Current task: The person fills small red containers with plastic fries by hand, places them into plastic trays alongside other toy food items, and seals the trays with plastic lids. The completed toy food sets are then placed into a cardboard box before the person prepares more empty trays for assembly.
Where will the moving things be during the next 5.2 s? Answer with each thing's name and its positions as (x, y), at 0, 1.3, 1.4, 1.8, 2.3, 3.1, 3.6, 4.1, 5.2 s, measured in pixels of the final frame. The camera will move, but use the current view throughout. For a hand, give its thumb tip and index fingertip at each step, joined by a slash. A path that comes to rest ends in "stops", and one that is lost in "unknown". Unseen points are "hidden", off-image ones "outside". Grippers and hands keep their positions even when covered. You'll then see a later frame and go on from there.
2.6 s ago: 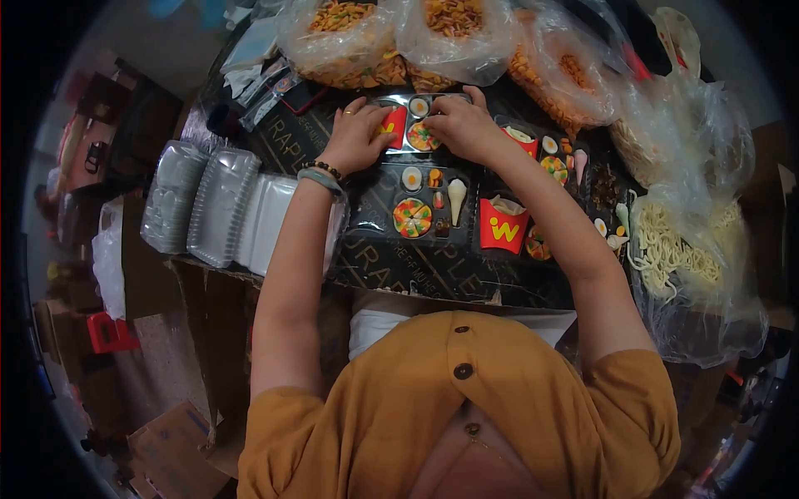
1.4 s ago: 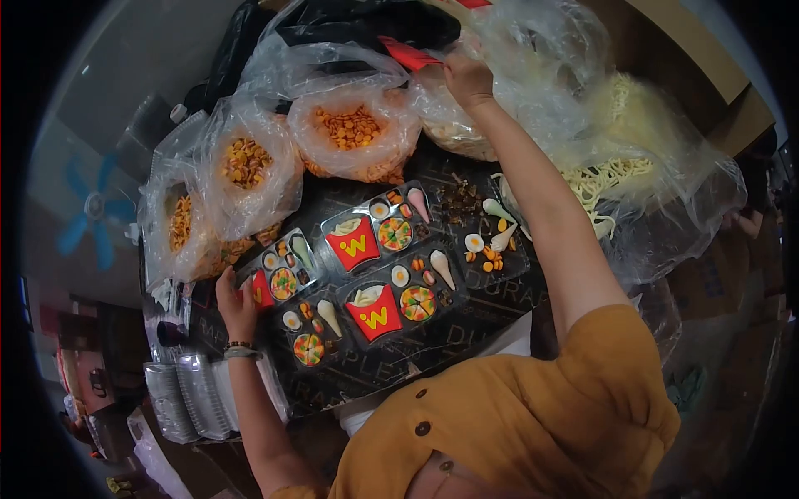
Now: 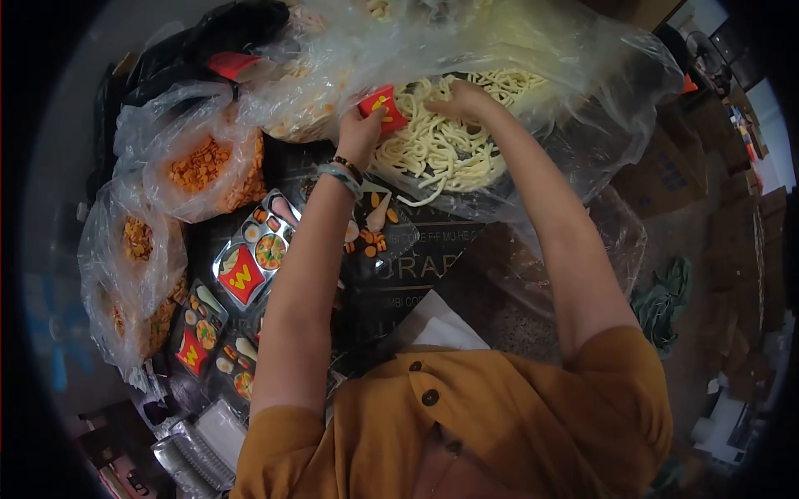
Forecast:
red toy fry container: (382, 110) (424, 147) (424, 146) (426, 141) (420, 146) (404, 150) (400, 164) (381, 192) (271, 371)
bunch of plastic fries: (437, 97) (439, 130) (436, 126) (439, 125) (439, 130) (418, 132) (416, 147) (392, 173) (273, 361)
left hand: (385, 105)/(379, 100) (418, 141)/(410, 132) (418, 139)/(412, 131) (417, 132)/(423, 124) (415, 132)/(421, 122) (396, 135)/(402, 128) (399, 152)/(383, 145) (366, 179)/(375, 167) (260, 382)/(250, 373)
right hand: (437, 110)/(454, 100) (437, 142)/(442, 140) (435, 143)/(437, 144) (440, 127)/(440, 112) (451, 112)/(438, 106) (473, 106)/(468, 96) (418, 155)/(410, 141) (461, 103)/(458, 80) (272, 379)/(266, 374)

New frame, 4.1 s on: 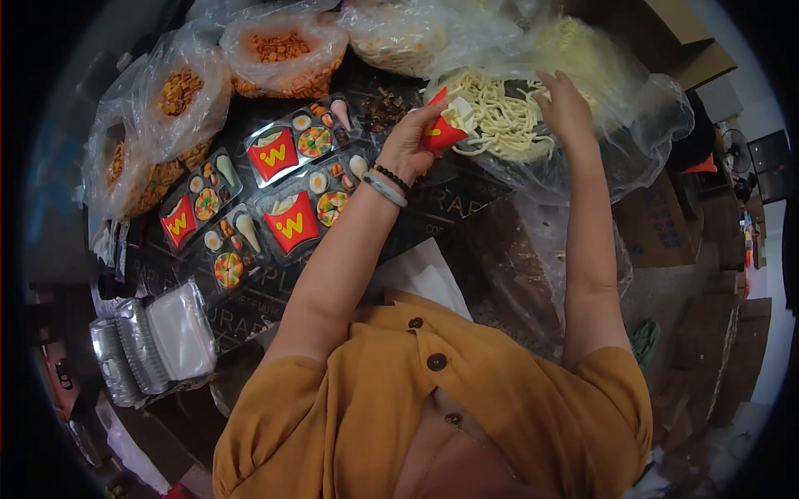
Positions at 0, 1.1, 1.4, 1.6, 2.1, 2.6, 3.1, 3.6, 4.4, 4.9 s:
red toy fry container: (442, 125) (268, 253) (231, 293) (225, 301) (210, 323) (183, 311) (200, 284) stops
bunch of plastic fries: (459, 112) (283, 234) (241, 272) (238, 282) (216, 302) (177, 283) (186, 270) (195, 258) stops
left hand: (444, 102)/(448, 101) (263, 247)/(250, 242) (217, 289)/(210, 283) (214, 299)/(204, 295) (198, 321)/(191, 320) (167, 320)/(170, 313) (204, 291)/(182, 285) (146, 347)/(144, 353) (144, 344)/(146, 354) (145, 354)/(137, 346)
right hand: (534, 81)/(537, 65) (277, 248)/(273, 241) (250, 284)/(240, 274) (239, 292)/(231, 281) (215, 312)/(212, 304) (181, 305)/(181, 301) (193, 275)/(195, 272) (224, 271)/(218, 259) (301, 247)/(273, 210) (303, 246)/(277, 209)

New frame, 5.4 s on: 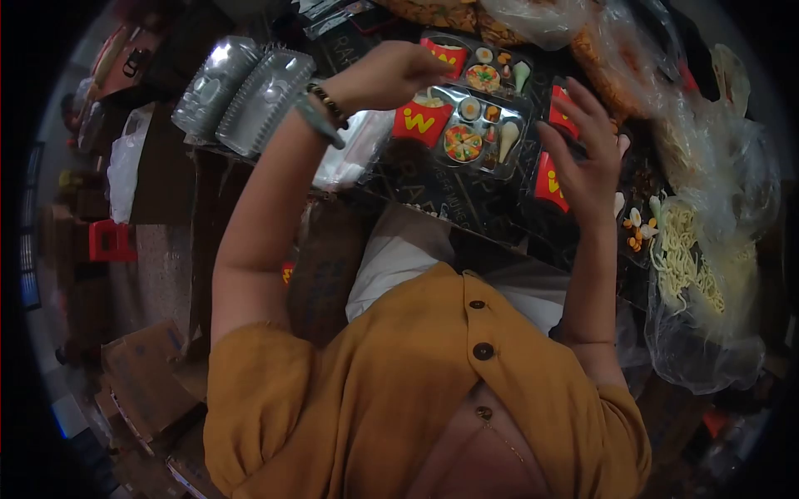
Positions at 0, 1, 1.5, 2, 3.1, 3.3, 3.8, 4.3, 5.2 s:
red toy fry container: (421, 121) (416, 112) (418, 116) (498, 23) (498, 93) (472, 108) (478, 123) (486, 129) (555, 115)
bunch of plastic fries: (428, 101) hidden hidden hidden hidden (486, 89) (492, 101) (507, 106) hidden
clear plastic lid: (459, 105) (453, 120) (456, 120) (461, 106) (458, 104) (458, 104) (458, 104) (458, 104) (470, 110)
left hand: (428, 83)/(446, 72) (422, 159)/(426, 138) (418, 162)/(417, 120) (466, 100)/(471, 86) (497, 87)/(498, 66) (479, 111)/(482, 88) (472, 114)/(478, 101) (487, 123)/(490, 112) (431, 101)/(399, 80)
right hand: (547, 127)/(556, 104) (423, 100)/(425, 100) (418, 103)/(425, 100) (510, 16)/(510, 17) (502, 88)/(502, 83) (494, 99)/(492, 88) (498, 123)/(495, 108) (509, 132)/(508, 125) (573, 114)/(570, 115)

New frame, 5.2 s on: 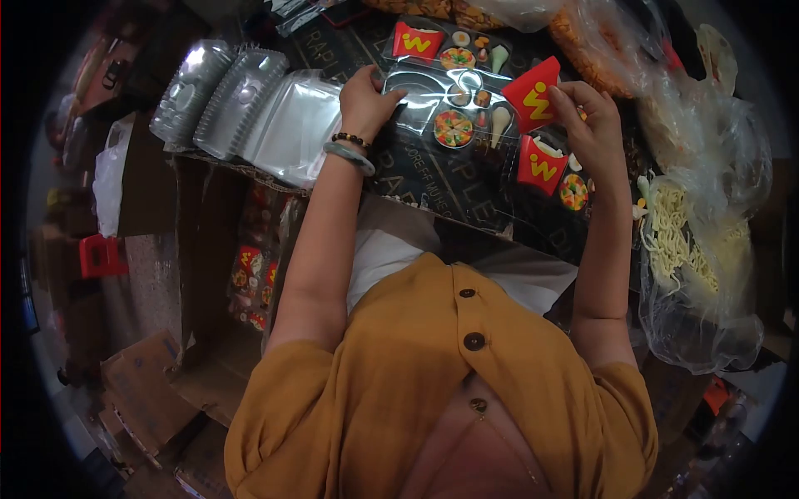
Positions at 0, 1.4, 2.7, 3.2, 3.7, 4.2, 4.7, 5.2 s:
red toy fry container: (533, 96) (410, 114) (409, 123) (402, 122) stops
clear tray of toy food: (449, 115) (449, 115) (443, 132) stops
clear plastic lid: (447, 97) (408, 85) (444, 129) stops
left hand: (406, 90)/(373, 71) (319, 74)/(317, 61) (386, 111)/(384, 104) (317, 124)/(301, 87) (332, 148)/(319, 133) (328, 148)/(336, 110) (322, 141)/(322, 101) (311, 151)/(332, 108)
right hand: (552, 94)/(550, 96) (492, 68)/(493, 66) (433, 172)/(438, 102) unknown

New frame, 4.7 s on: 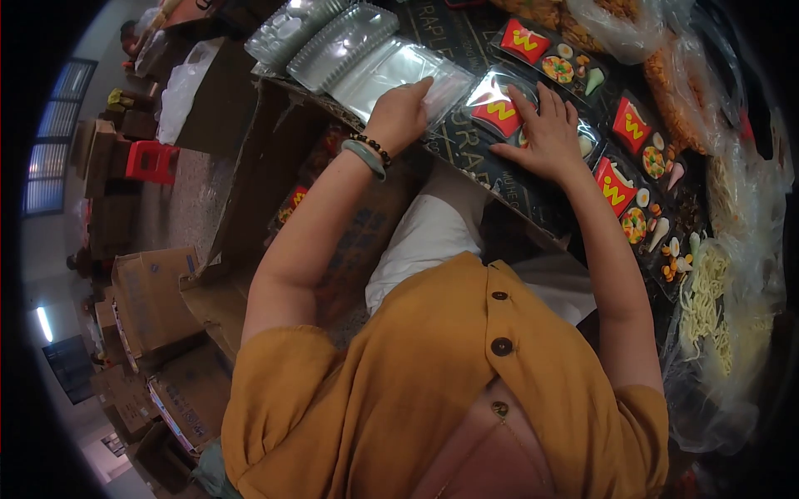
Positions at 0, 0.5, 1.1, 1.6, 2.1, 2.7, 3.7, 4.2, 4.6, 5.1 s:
red toy fry container: (498, 110) (498, 110) (498, 110) (489, 107) (422, 116) (421, 87) (456, 112) (487, 301) (495, 252) (493, 249)
clear tray of toy food: (531, 127) (531, 127) (531, 127) (525, 122) (461, 119) (458, 101) (485, 143) (505, 267) (509, 226) (509, 221)
clear plastic lid: (531, 125) (531, 125) (531, 125) (525, 120) (462, 117) (458, 98) (487, 141) (505, 267) (509, 226) (509, 221)
clear cellophane bag: (404, 85) (401, 95) (403, 89) (407, 87) (398, 85) (401, 80) (488, 140) (515, 260) (512, 218) (514, 208)
left hand: (418, 102)/(428, 65) (403, 109)/(436, 75) (385, 95)/(389, 68) (386, 90)/(391, 70) (383, 95)/(393, 65) (411, 122)/(440, 77) (509, 240)/(569, 211) (499, 162)/(540, 136) (518, 141)/(525, 140) (507, 142)/(520, 141)
right hand: (498, 146)/(513, 88) (498, 144)/(513, 88) (499, 144)/(513, 87) (504, 143)/(505, 88) (454, 142)/(427, 87) (452, 111)/(480, 66) (532, 196)/(528, 188) (603, 212)/(604, 203) (555, 164)/(555, 153) (609, 118)/(594, 118)

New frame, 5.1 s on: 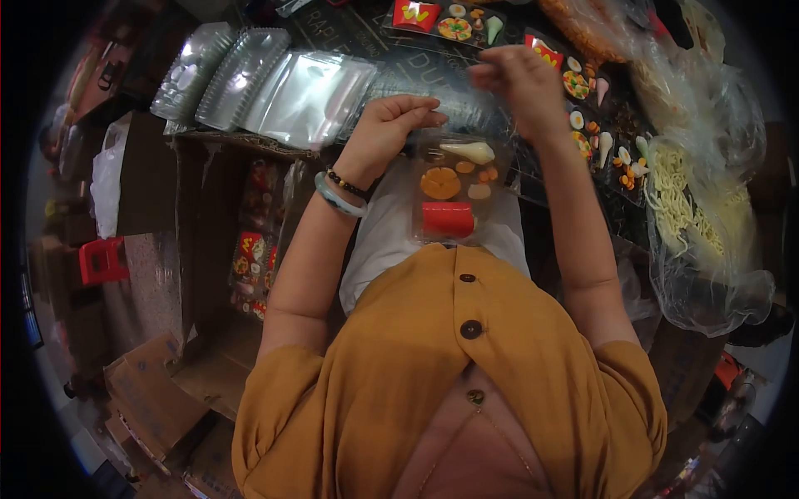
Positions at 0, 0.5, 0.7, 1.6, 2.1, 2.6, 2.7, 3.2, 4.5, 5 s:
red toy fry container: (447, 220) (450, 218) (448, 231) (409, 194) stops
clear tray of toy food: (453, 187) (457, 188) (455, 198) (435, 214) (438, 206) stops
clear tray of toy food: (574, 135) (574, 135) (574, 135) (514, 109) (482, 95) stops
clear plastic lid: (453, 187) (457, 188) (455, 198) (435, 214) (438, 206) stops
clear plastic lid: (245, 76) (245, 76) (245, 76) (245, 76) (245, 66) (244, 70) (248, 64) (483, 91) (478, 99) (478, 99)
clear cellophane bag: (453, 172) (456, 185) (454, 195) (435, 213) (438, 206) stops
left hand: (424, 109)/(437, 105) (415, 145)/(427, 142) (401, 161)/(411, 148) (466, 240)/(479, 219) (250, 78)/(239, 84) (243, 86)/(240, 83) (230, 78)/(233, 67) (476, 64)/(482, 55) (334, 115)/(327, 110) (316, 120)/(315, 84)
right hand: (517, 52)/(503, 57) (526, 164)/(521, 154) (521, 183)/(515, 174) (466, 135)/(464, 121) (513, 129)/(515, 114) (533, 130)/(533, 118) (553, 132)/(553, 120) (510, 132)/(525, 70) (463, 132)/(460, 73) (463, 132)/(460, 74)

